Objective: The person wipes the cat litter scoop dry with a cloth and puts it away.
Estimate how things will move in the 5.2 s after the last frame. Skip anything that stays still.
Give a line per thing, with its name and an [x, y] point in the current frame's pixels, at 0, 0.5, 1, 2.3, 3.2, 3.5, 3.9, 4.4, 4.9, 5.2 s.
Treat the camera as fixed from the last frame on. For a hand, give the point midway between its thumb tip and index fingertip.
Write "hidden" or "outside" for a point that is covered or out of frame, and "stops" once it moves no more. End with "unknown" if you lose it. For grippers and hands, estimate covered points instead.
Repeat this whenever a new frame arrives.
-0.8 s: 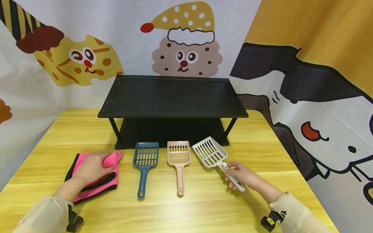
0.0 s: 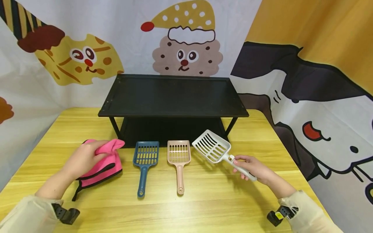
pink cloth with black trim: [101, 164] [119, 157] [140, 149] [166, 147] [169, 148] [165, 144] [153, 142] [168, 148] [162, 147] [159, 148]
white litter scoop: [220, 153] [212, 152] [203, 154] [193, 154] [196, 152] [197, 151] [197, 153] [187, 158] stops
left hand: [110, 151] [131, 146] [154, 140] [186, 154] [184, 157] [179, 153] [167, 135] [186, 146] [176, 139] [171, 135]
right hand: [234, 161] [227, 160] [219, 161] [205, 159] [209, 157] [211, 157] [212, 159] [199, 160] [199, 161] [201, 162]

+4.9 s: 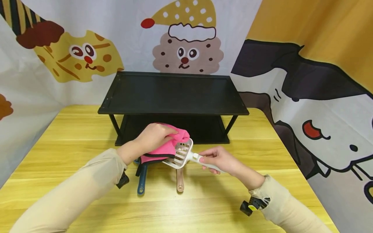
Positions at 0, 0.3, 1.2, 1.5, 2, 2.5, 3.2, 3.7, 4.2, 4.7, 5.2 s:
pink cloth with black trim: [162, 145] [159, 146] [162, 150] [159, 147] [159, 144] [152, 142] [158, 141] [171, 138] [168, 140] [178, 138] [172, 144]
white litter scoop: [186, 155] [188, 156] [194, 143] [195, 146] [196, 144] [193, 146] [194, 153] [193, 159] [199, 155] [197, 158] [201, 154]
left hand: [176, 137] [171, 133] [173, 140] [168, 135] [169, 130] [158, 124] [174, 130] [183, 132] [181, 134] [187, 132] [187, 138]
right hand: [199, 159] [201, 160] [204, 152] [203, 155] [205, 154] [209, 157] [209, 158] [210, 161] [217, 157] [215, 159] [218, 155]

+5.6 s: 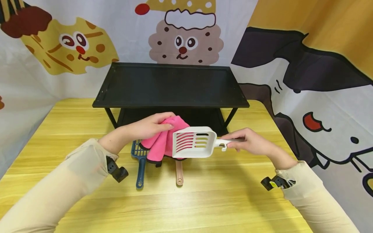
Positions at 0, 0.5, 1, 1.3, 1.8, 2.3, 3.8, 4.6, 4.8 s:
pink cloth with black trim: [163, 137] [159, 132] [154, 128] [154, 127] [155, 125] [154, 125] [148, 129] [146, 131] [146, 132]
white litter scoop: [207, 142] [219, 128] [226, 96] [225, 94] [224, 92] [223, 89] [221, 81] stops
pale pink litter scoop: [179, 164] [179, 164] [179, 164] [179, 164] [179, 164] [179, 164] [179, 164] [179, 164] [180, 156]
left hand: [178, 126] [162, 118] [153, 116] [154, 114] [156, 107] [154, 109] [147, 112] [144, 115] [144, 115]
right hand: [225, 145] [239, 134] [243, 108] [239, 103] [244, 116] [236, 115] [225, 125] [183, 163] [181, 164]

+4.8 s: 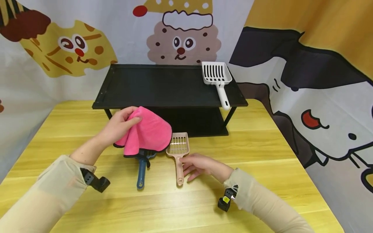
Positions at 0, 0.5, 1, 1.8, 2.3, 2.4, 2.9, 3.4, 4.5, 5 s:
pink cloth with black trim: [146, 132] [145, 132] [146, 131] [166, 148] [173, 152] [174, 148] [172, 143] [165, 137] [173, 132] [167, 132]
pale pink litter scoop: [178, 154] [187, 150] [194, 147] [193, 152] [199, 150] [200, 147] [198, 141] [199, 141] [193, 143] [195, 143]
left hand: [143, 116] [143, 115] [145, 114] [185, 137] [188, 150] [187, 151] [184, 149] [172, 139] [188, 131] [178, 129]
right hand: [180, 164] [189, 162] [202, 154] [201, 156] [203, 154] [204, 152] [204, 148] [208, 147] [202, 145] [207, 149]

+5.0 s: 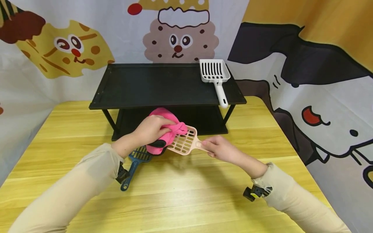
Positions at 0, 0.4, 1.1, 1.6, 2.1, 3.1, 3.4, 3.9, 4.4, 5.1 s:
pink cloth with black trim: [164, 131] [155, 133] [168, 140] [164, 135] [164, 133] [172, 133] [168, 133] [177, 140] [174, 138] [172, 137]
pale pink litter scoop: [191, 142] [201, 138] [197, 132] [199, 134] [194, 143] [194, 147] [201, 145] [196, 148] [198, 144] [202, 142]
left hand: [175, 128] [165, 122] [175, 127] [168, 121] [171, 120] [184, 129] [180, 125] [186, 128] [185, 126] [181, 125]
right hand: [204, 149] [214, 147] [206, 144] [209, 148] [208, 155] [210, 149] [217, 147] [211, 149] [213, 146] [217, 144]

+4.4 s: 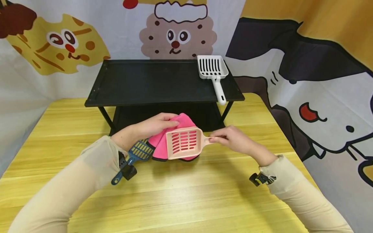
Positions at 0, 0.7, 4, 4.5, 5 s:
pale pink litter scoop: [196, 142] [200, 139] [187, 80] stops
right hand: [211, 143] [215, 141] [196, 97] [195, 96] [183, 127]

